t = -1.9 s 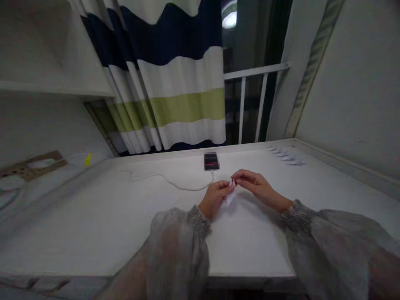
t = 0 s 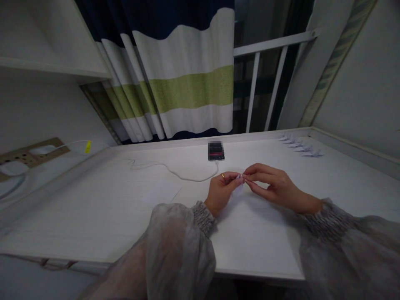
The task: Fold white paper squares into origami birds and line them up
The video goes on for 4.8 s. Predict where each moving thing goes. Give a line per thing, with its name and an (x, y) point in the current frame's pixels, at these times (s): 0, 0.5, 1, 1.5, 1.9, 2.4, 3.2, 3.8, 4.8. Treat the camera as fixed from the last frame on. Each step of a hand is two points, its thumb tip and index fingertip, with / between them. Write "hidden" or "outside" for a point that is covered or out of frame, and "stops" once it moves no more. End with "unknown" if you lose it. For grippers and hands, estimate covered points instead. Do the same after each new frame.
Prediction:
white origami bird: (239, 182) (240, 181) (241, 180) (242, 180) (242, 181) (244, 182) (242, 188) (247, 191) (245, 186)
left hand: (244, 179)/(244, 178) (244, 180)/(245, 178) (243, 179)/(245, 178) (244, 180)/(246, 178) (245, 181)/(246, 179) (246, 183)/(243, 182) (248, 185)/(245, 184) (253, 187)/(247, 184) (249, 181)/(245, 182)
right hand: (249, 185)/(242, 185) (247, 179)/(245, 181) (247, 179)/(247, 181) (246, 179)/(247, 181) (247, 179)/(246, 181) (249, 176)/(249, 181) stops

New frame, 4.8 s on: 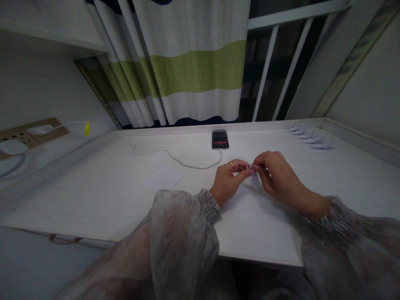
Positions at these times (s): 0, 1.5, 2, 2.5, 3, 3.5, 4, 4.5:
white origami bird: (251, 175) (250, 178) (251, 174) (251, 167) (247, 168) (248, 176) (247, 180) (247, 174)
left hand: (256, 171)/(251, 171) (254, 171)/(252, 171) (257, 177)/(253, 171) (252, 172)/(246, 166) (251, 167)/(245, 172) (249, 176)/(242, 182) (248, 177)/(242, 186) (245, 170)/(240, 178)
right hand: (257, 167)/(254, 172) (259, 162)/(254, 162) (254, 164)/(256, 170) (257, 163)/(261, 168) (255, 169)/(255, 172) (251, 170)/(250, 184) (248, 174)/(252, 185) (251, 167)/(257, 180)

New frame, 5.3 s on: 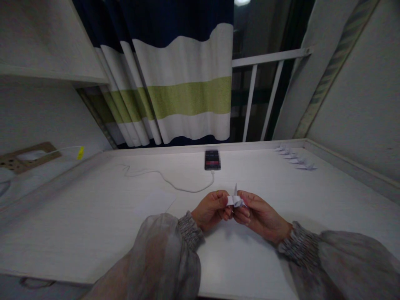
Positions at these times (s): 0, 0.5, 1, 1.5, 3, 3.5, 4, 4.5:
left hand: (229, 197)/(226, 207) (229, 197)/(226, 208) (225, 194)/(224, 209) (222, 190)/(221, 204) (221, 186)/(227, 189) (232, 199)/(229, 195) (236, 199)/(232, 196) (236, 200)/(232, 198)
right hand: (241, 196)/(244, 208) (240, 196)/(243, 208) (240, 196)/(244, 207) (241, 194)/(245, 205) (240, 195)/(243, 206) (247, 188)/(236, 194) (240, 201)/(230, 194) (242, 198)/(234, 192)

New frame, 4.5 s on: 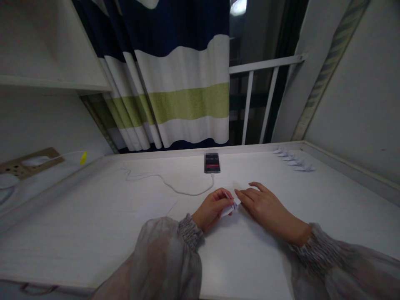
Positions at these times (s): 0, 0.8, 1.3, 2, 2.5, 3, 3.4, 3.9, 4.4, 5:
left hand: (236, 202)/(232, 200) (236, 204)/(233, 201) (235, 204)/(232, 201) (235, 203)/(231, 200) (233, 196)/(229, 196) (232, 198)/(231, 192) (230, 195)/(227, 198) (231, 196)/(230, 193) (231, 197)/(227, 199) (239, 205)/(233, 207)
right hand: (242, 200)/(234, 194) (245, 199)/(241, 202) (244, 200)/(240, 205) (245, 200)/(242, 204) (238, 205)/(237, 200) (241, 201)/(242, 205) stops

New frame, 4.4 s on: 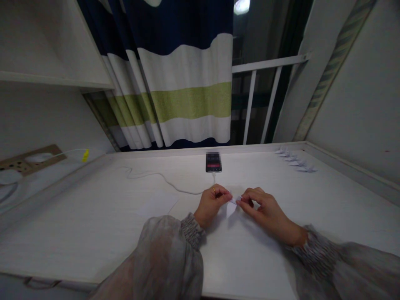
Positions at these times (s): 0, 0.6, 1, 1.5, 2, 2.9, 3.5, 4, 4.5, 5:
white origami bird: (233, 204) (236, 196) (238, 201) (240, 201) (237, 197) (245, 196) (318, 182) (312, 175) stops
left hand: (233, 196)/(228, 198) (240, 204)/(234, 206) (239, 209)/(235, 211) (237, 205)/(234, 209) (237, 202)/(231, 206) (242, 201)/(241, 206) (242, 203)/(241, 206) stops
right hand: (238, 202)/(243, 208) (243, 200)/(245, 206) (250, 178)/(247, 190) (245, 194)/(255, 203) (252, 186)/(252, 188) (251, 198)/(251, 203) (332, 181)/(329, 183) (323, 174)/(321, 177) stops

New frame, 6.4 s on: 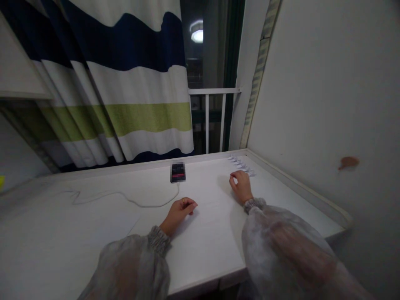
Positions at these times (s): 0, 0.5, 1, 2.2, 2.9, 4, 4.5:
white paper square: (112, 231) (112, 231) (125, 226) (117, 224) (169, 199) (188, 201) (188, 203)
left hand: (196, 204)/(195, 207) (146, 220)/(141, 210) (129, 229)/(129, 225) (120, 218)/(122, 218) (159, 189)/(163, 195) (179, 200)/(179, 198) (171, 190)/(178, 196)
right hand: (231, 177)/(230, 177) (172, 202)/(170, 204) (168, 215)/(167, 218) (135, 245)/(132, 234) (177, 197)/(175, 193) (190, 199)/(186, 199) (190, 198)/(185, 195)

